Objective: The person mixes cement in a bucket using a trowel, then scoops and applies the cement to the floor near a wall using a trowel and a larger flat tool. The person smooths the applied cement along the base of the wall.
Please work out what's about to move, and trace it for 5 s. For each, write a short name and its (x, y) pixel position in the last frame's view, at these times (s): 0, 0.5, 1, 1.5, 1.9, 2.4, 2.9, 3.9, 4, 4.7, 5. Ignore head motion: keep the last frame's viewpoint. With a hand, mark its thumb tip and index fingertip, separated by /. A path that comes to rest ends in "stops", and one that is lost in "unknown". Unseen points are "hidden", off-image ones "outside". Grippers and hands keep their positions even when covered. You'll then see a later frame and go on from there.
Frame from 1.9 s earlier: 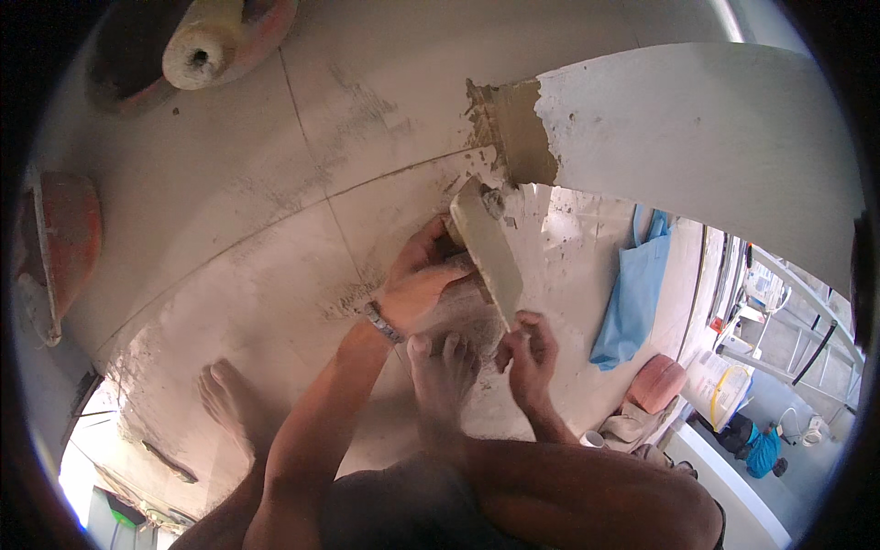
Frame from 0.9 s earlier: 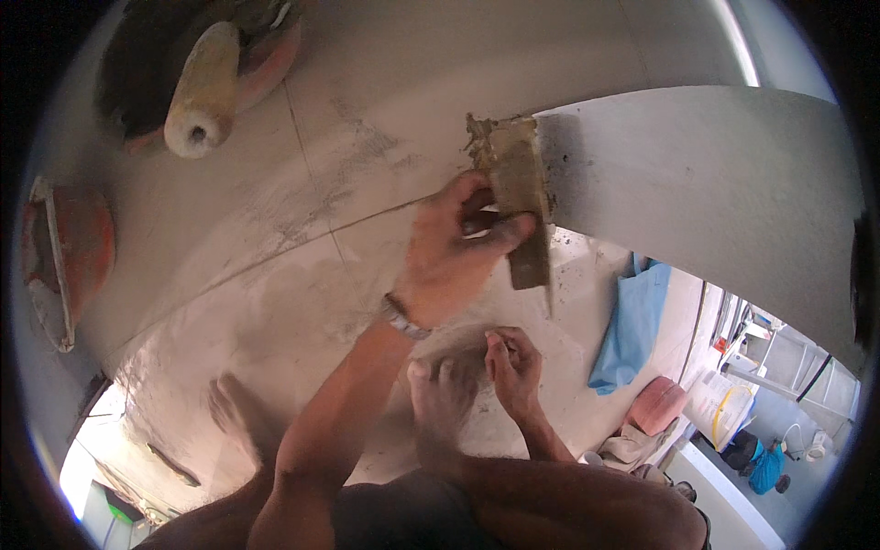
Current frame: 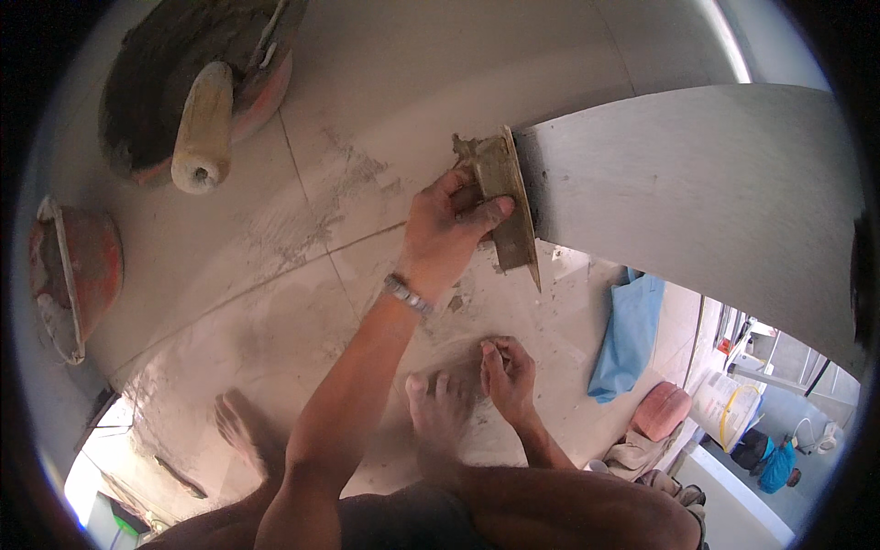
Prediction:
flat rectangular plastering trowel: (514, 206) (484, 201) (507, 221) (492, 242) (526, 242) (475, 213) (489, 202) (480, 205) (480, 202) (523, 197) (447, 261)
left hand: (503, 201)/(491, 182) (481, 195)/(468, 181) (501, 231)/(493, 202) (486, 239)/(474, 223) (521, 243)/(508, 221) (468, 209)/(462, 199) (484, 190)/(475, 180) (472, 197)/(466, 187) (473, 191)/(468, 183) (515, 184)/(507, 170) (417, 252)/(431, 215)

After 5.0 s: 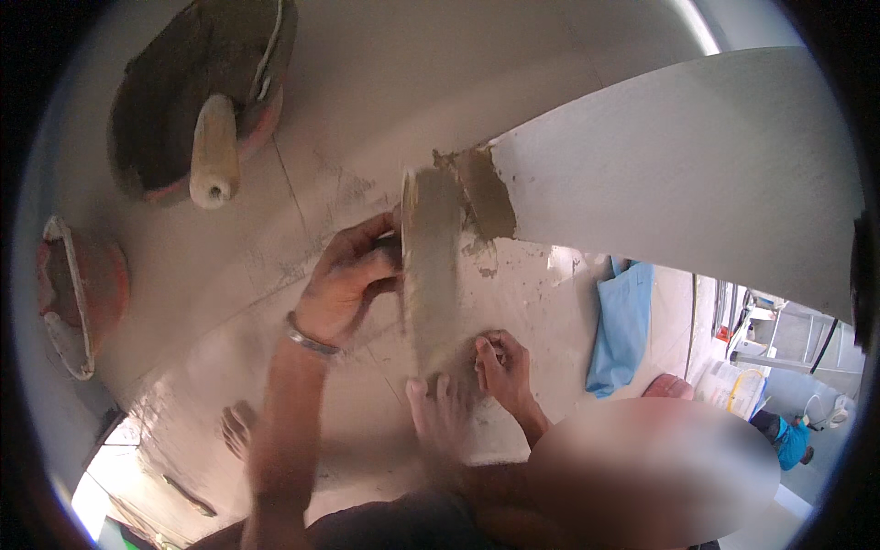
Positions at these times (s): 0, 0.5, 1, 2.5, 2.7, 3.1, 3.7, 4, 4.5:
flat rectangular plastering trowel: (430, 264) (458, 358) (523, 305) (527, 245) (530, 234) (539, 230) (534, 241) (534, 228) (551, 245)
left hand: (402, 257)/(414, 224) (438, 370)/(437, 332) (512, 324)/(504, 305) (472, 306)/(477, 299) stops
right hand: (480, 339)/(478, 347) (516, 354)/(510, 355) (547, 317)/(532, 300) (551, 248)/(541, 235) (554, 241)/(543, 231) (573, 237)/(559, 225) (558, 245)/(547, 233) (557, 234)/(547, 225) (578, 254)/(562, 237)

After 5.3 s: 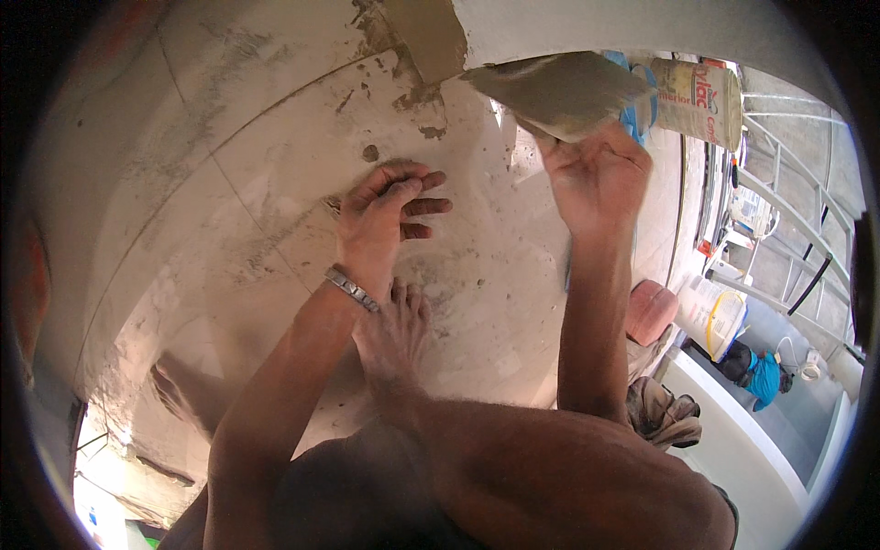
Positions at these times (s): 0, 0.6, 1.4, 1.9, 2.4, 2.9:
flat rectangular plastering trowel: (561, 94) (494, 83) (449, 193) (331, 78) (382, 52) (398, 46)
left hand: (414, 179)/(424, 170) (413, 181)/(419, 171) (410, 222)/(418, 193) (306, 81)/(318, 65) (381, 51)/(372, 46) (400, 37)/(388, 37)
right hand: (602, 113)/(578, 84) (524, 87)/(509, 78) (458, 240)/(463, 201) (359, 286)/(356, 274) stops

